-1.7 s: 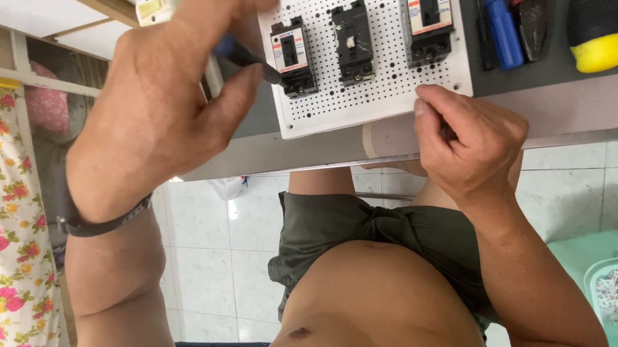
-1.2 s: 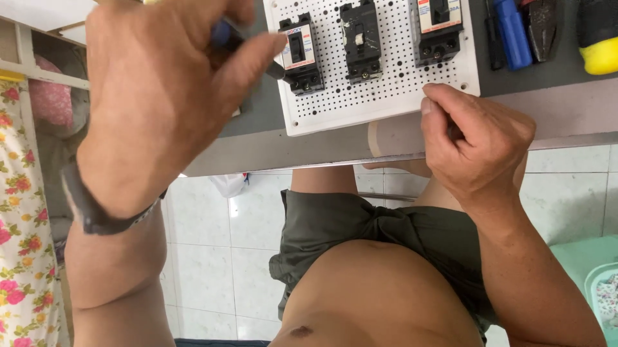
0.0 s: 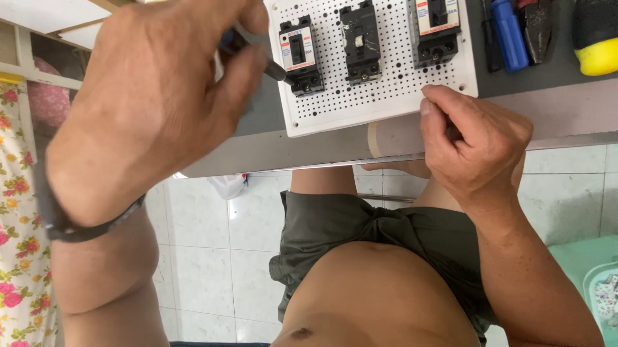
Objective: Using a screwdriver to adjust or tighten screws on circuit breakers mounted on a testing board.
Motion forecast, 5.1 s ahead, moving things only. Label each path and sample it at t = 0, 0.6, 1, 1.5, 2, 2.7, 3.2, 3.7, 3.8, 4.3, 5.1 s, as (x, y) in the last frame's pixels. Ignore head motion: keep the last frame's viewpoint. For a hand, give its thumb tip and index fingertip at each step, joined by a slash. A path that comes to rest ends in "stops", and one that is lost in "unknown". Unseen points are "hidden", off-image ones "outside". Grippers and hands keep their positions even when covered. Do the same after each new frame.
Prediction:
blue-handled screwdriver with black shaft: (243, 47) (246, 63) (248, 56) (247, 52) (255, 60) (244, 49) (250, 43) (243, 47) (256, 63) (254, 66) (251, 59)
left hand: (242, 55)/(251, 45) (256, 15)/(183, 58) (233, 64)/(253, 48) (255, 56)/(242, 66) (254, 25)/(230, 42) (252, 58)/(249, 40) (271, 57)/(246, 29) (252, 54)/(247, 37) (265, 32)/(226, 42) (276, 27)/(200, 57) (259, 72)/(257, 46)
right hand: (443, 94)/(428, 97) (443, 95)/(428, 97) (441, 95)/(427, 95) (440, 95)/(428, 95) (441, 95)/(427, 95) (442, 95)/(426, 96) (441, 96)/(426, 96) (440, 95)/(426, 97) (440, 95)/(426, 96) (426, 91)/(424, 100) (438, 92)/(434, 102)

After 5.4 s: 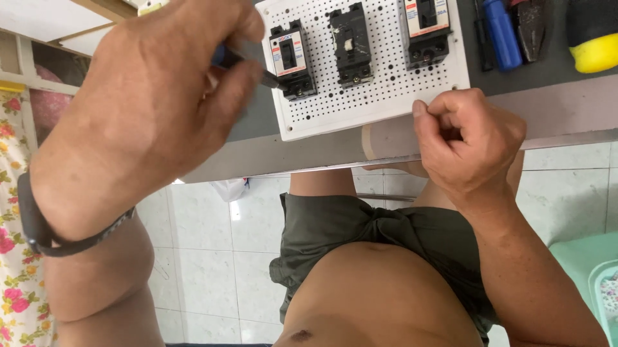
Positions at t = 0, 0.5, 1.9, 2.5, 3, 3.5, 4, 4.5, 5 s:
blue-handled screwdriver with black shaft: (237, 61) (249, 69) (236, 57) (241, 65) (242, 62) (243, 70) (253, 76) (242, 79) (246, 64)
left hand: (250, 66)/(246, 45) (251, 40)/(222, 38) (255, 29)/(232, 29) (259, 3)/(201, 50) (258, 18)/(180, 45) (249, 38)/(208, 65) (250, 81)/(279, 80) (241, 80)/(253, 91) (277, 35)/(218, 62)
right hand: (427, 96)/(433, 116) (400, 121)/(421, 97) (419, 109)/(416, 112) stops

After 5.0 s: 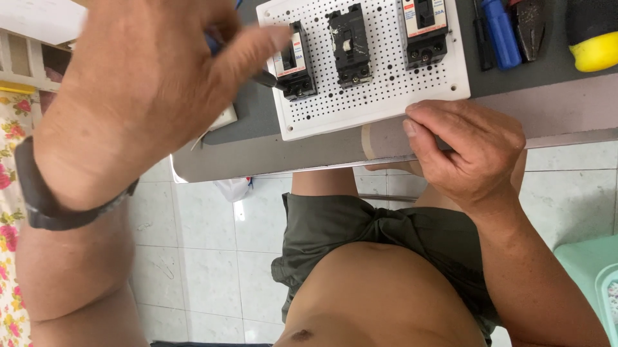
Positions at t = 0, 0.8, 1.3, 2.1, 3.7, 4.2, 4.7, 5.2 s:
blue-handled screwdriver with black shaft: (243, 64) (229, 56) (220, 53) (245, 66) (238, 62) (234, 45) (242, 60) (245, 60)
left hand: (273, 35)/(215, 63) (245, 46)/(225, 10) (245, 29)/(207, 22) (225, 48)/(226, 48) (250, 69)/(239, 36) (266, 47)/(207, 25) (240, 70)/(245, 25) (243, 64)/(246, 51)

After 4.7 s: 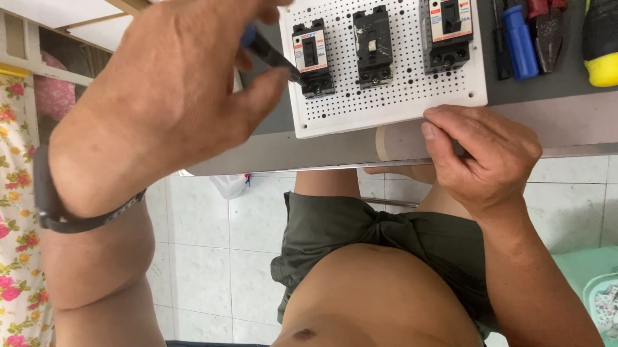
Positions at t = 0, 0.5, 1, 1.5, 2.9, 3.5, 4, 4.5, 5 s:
blue-handled screwdriver with black shaft: (269, 55) (272, 55) (271, 61) (268, 57) (269, 45) (269, 62) (284, 65) (260, 54) (258, 39)
left hand: (265, 65)/(277, 19) (269, 59)/(274, 46) (269, 37)/(248, 40) (283, 61)/(275, 36) (284, 51)/(292, 32) (258, 78)/(282, 17) (279, 74)/(299, 25) (295, 57)/(277, 16) (300, 36)/(249, 30)

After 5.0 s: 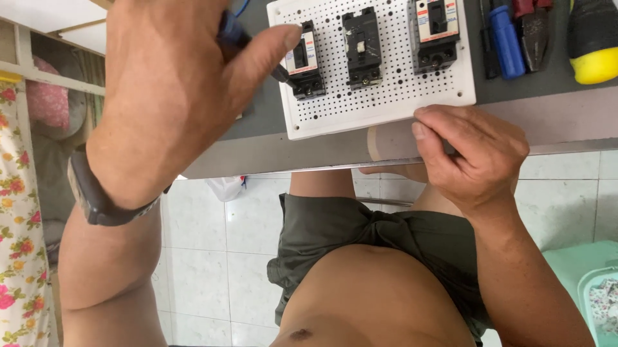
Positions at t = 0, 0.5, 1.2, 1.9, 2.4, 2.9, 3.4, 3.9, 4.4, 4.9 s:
blue-handled screwdriver with black shaft: (246, 43) (245, 52) (246, 53) (254, 63) (254, 53) (260, 58) (259, 56) (258, 56) (255, 43) (270, 69)
left hand: (288, 40)/(237, 34) (270, 38)/(248, 52) (251, 51)/(252, 40) (257, 78)/(266, 44) (253, 51)/(264, 34) (255, 59)/(260, 54) (284, 57)/(256, 37) (253, 40)/(253, 30) (288, 48)/(260, 19) (278, 66)/(294, 12)

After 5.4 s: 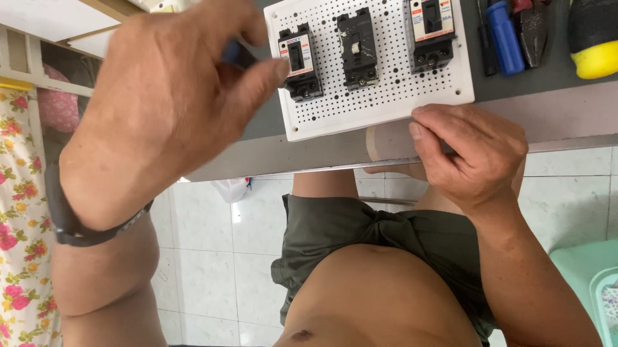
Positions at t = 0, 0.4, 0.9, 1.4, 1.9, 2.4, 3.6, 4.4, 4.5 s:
blue-handled screwdriver with black shaft: (248, 61) (241, 55) (250, 60) (253, 58) (265, 77) (259, 74) (248, 61) (254, 61) (250, 55)
left hand: (268, 59)/(244, 56) (267, 54)/(241, 44) (250, 56)/(257, 39) (262, 68)/(264, 22) (262, 89)/(292, 33) (270, 46)/(227, 49) (273, 60)/(249, 28) (241, 49)/(254, 10) (259, 53)/(256, 8)

